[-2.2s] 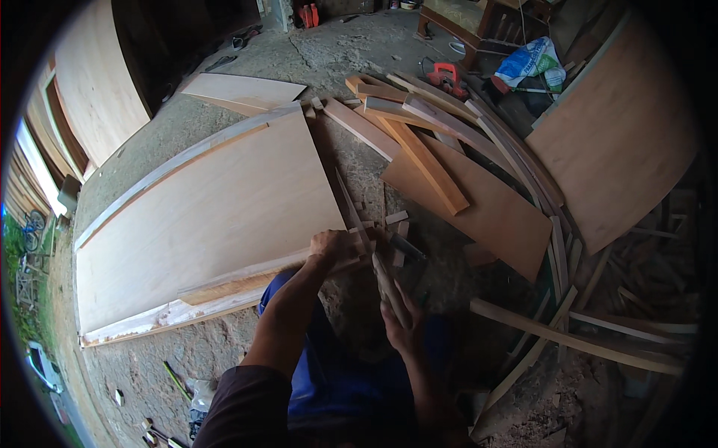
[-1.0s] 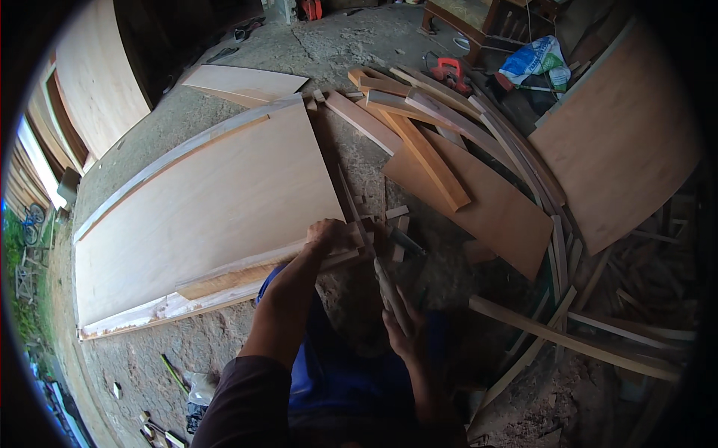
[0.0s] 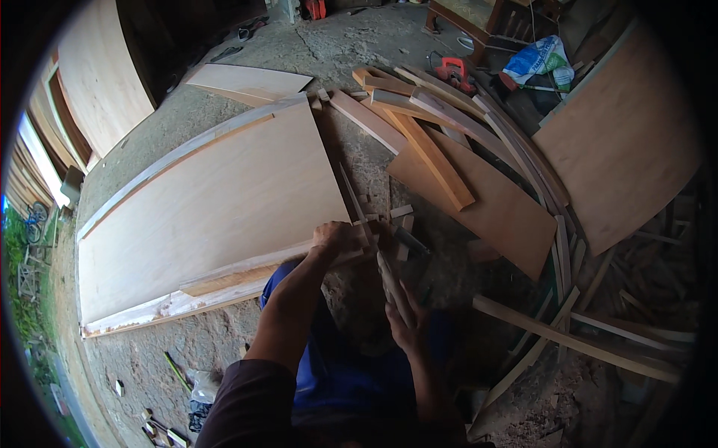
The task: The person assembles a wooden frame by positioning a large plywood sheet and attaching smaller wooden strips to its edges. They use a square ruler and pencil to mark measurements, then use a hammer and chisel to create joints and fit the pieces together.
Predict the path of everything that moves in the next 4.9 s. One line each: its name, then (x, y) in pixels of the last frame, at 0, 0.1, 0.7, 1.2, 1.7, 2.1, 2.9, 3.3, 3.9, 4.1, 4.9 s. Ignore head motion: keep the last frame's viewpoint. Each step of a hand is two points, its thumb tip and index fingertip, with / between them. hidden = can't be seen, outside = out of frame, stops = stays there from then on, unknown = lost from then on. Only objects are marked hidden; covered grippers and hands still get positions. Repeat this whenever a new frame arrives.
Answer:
hand saw: (374, 241) (394, 302) (402, 322) (403, 323) (402, 324) (382, 271) (371, 230) (396, 310) (381, 248) (372, 242) (383, 266)
right hand: (389, 314)/(398, 289) (405, 367)/(416, 343) (415, 381)/(417, 358) (411, 379)/(419, 356) (413, 383)/(420, 357) (401, 346)/(409, 320) (387, 294)/(394, 268) (406, 372)/(414, 345) (391, 313)/(399, 288) (390, 313)/(399, 288) (397, 331)/(404, 308)

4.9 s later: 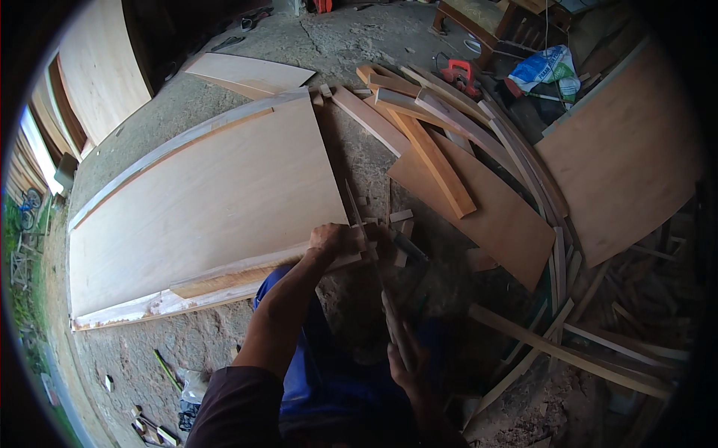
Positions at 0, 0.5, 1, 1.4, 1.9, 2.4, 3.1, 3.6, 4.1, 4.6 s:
hand saw: (377, 273) (379, 284) (381, 294) (398, 330) (392, 319) (388, 312) (380, 276) (381, 287) (382, 297) (389, 314)
right hand: (391, 339)/(397, 316) (396, 347)/(403, 325) (394, 357)/(404, 334) (406, 388)/(411, 365) (406, 382)/(413, 357) (401, 378)/(407, 350) (392, 337)/(399, 314) (394, 350)/(402, 325) (395, 359)/(404, 335) (400, 374)/(408, 350)

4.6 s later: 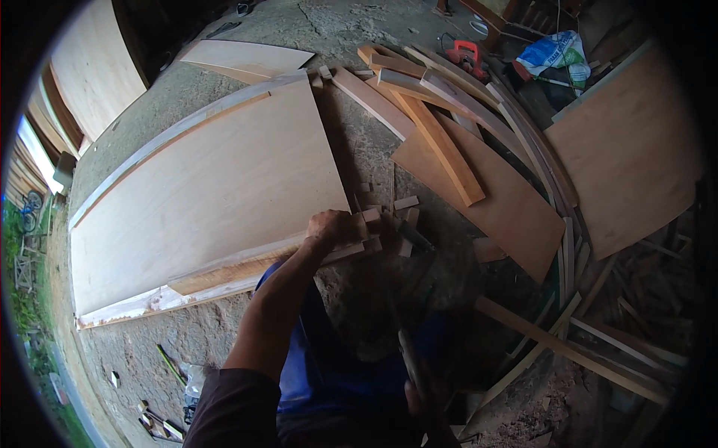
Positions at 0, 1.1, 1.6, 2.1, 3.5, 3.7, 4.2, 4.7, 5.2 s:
hand saw: (393, 307) (381, 264) (382, 279) (383, 283) (392, 314) (374, 248) (381, 275) (381, 290) (386, 304)
right hand: (403, 370)/(412, 345) (394, 333)/(403, 307) (397, 346)/(403, 322) (400, 350)/(405, 323) (407, 383)/(414, 357) (390, 323)/(398, 298) (397, 344)/(404, 320) (402, 354)/(406, 332) (403, 367)/(411, 340)

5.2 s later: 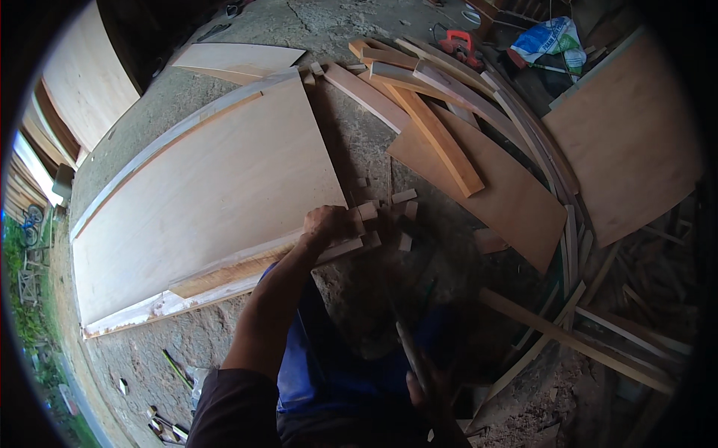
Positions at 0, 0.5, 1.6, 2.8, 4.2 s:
hand saw: (389, 300) (393, 310) (385, 281) (462, 226) (473, 227)
yellowish-brown wooden plank: (260, 258) (262, 255) (260, 257) (258, 261) (246, 265)
left hand: (358, 234)/(344, 219) (353, 230)/(342, 219) (355, 232)/(339, 222) (324, 238)/(315, 226) (303, 251)/(301, 242)
right hand: (408, 364)/(415, 337) (409, 370)/(415, 344) (399, 349)/(405, 320) (445, 308)/(448, 290) (373, 216)/(394, 199)

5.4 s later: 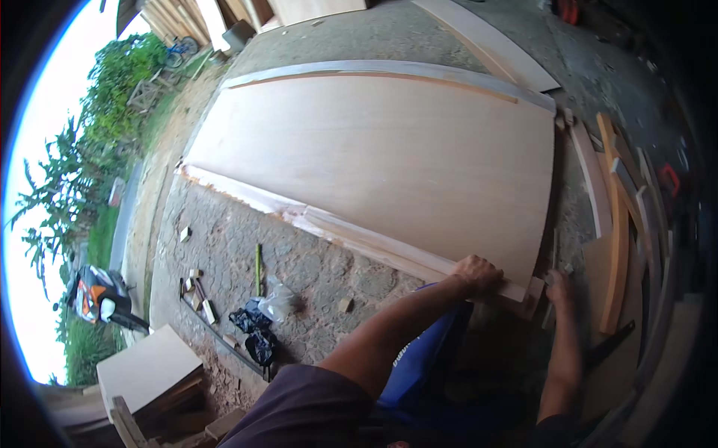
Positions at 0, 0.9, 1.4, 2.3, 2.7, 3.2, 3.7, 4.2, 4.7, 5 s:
yellowish-brown wooden plank: (409, 255) (408, 250) (404, 246) (414, 262) (441, 256) (483, 270) (541, 205) (539, 197) (534, 204) (530, 204)
bunch of small wood offcuts: (555, 287) (567, 288) (440, 188) hidden hidden hidden hidden hidden hidden hidden
left hand: (486, 292)/(486, 281) (497, 284)/(494, 278) (496, 284)/(494, 274) (485, 298)/(485, 278) (498, 300)/(505, 267) (431, 251)/(423, 230) unknown
right hand: (546, 285)/(546, 272) (564, 270)/(573, 260) (473, 167)/(470, 158) (506, 312)/(523, 286) (513, 319)/(526, 286) (498, 339)/(504, 349) (532, 268)/(531, 274) (537, 254)/(534, 257) (541, 275)/(530, 271) (522, 274)/(516, 282)

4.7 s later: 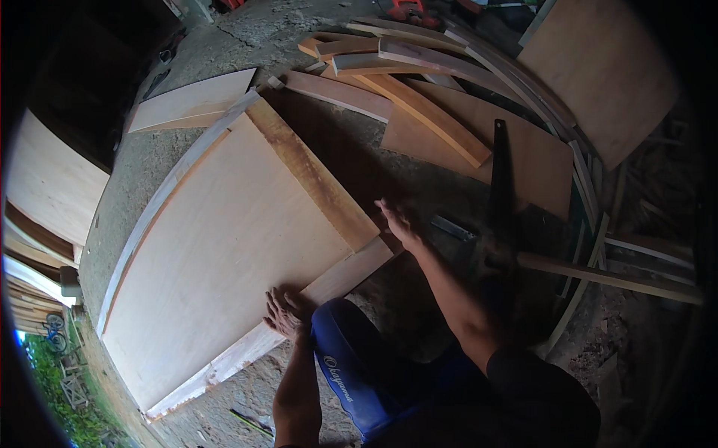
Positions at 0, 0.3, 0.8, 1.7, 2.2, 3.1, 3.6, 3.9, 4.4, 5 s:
right hand: (380, 204)/(374, 209) (366, 223)/(372, 230) (369, 220)/(376, 228) (361, 220)/(373, 230) (359, 218)/(362, 229) (351, 236)/(357, 196) (354, 239)/(357, 192) (356, 235)/(359, 188) (352, 235)/(356, 195) (352, 226)/(351, 201)

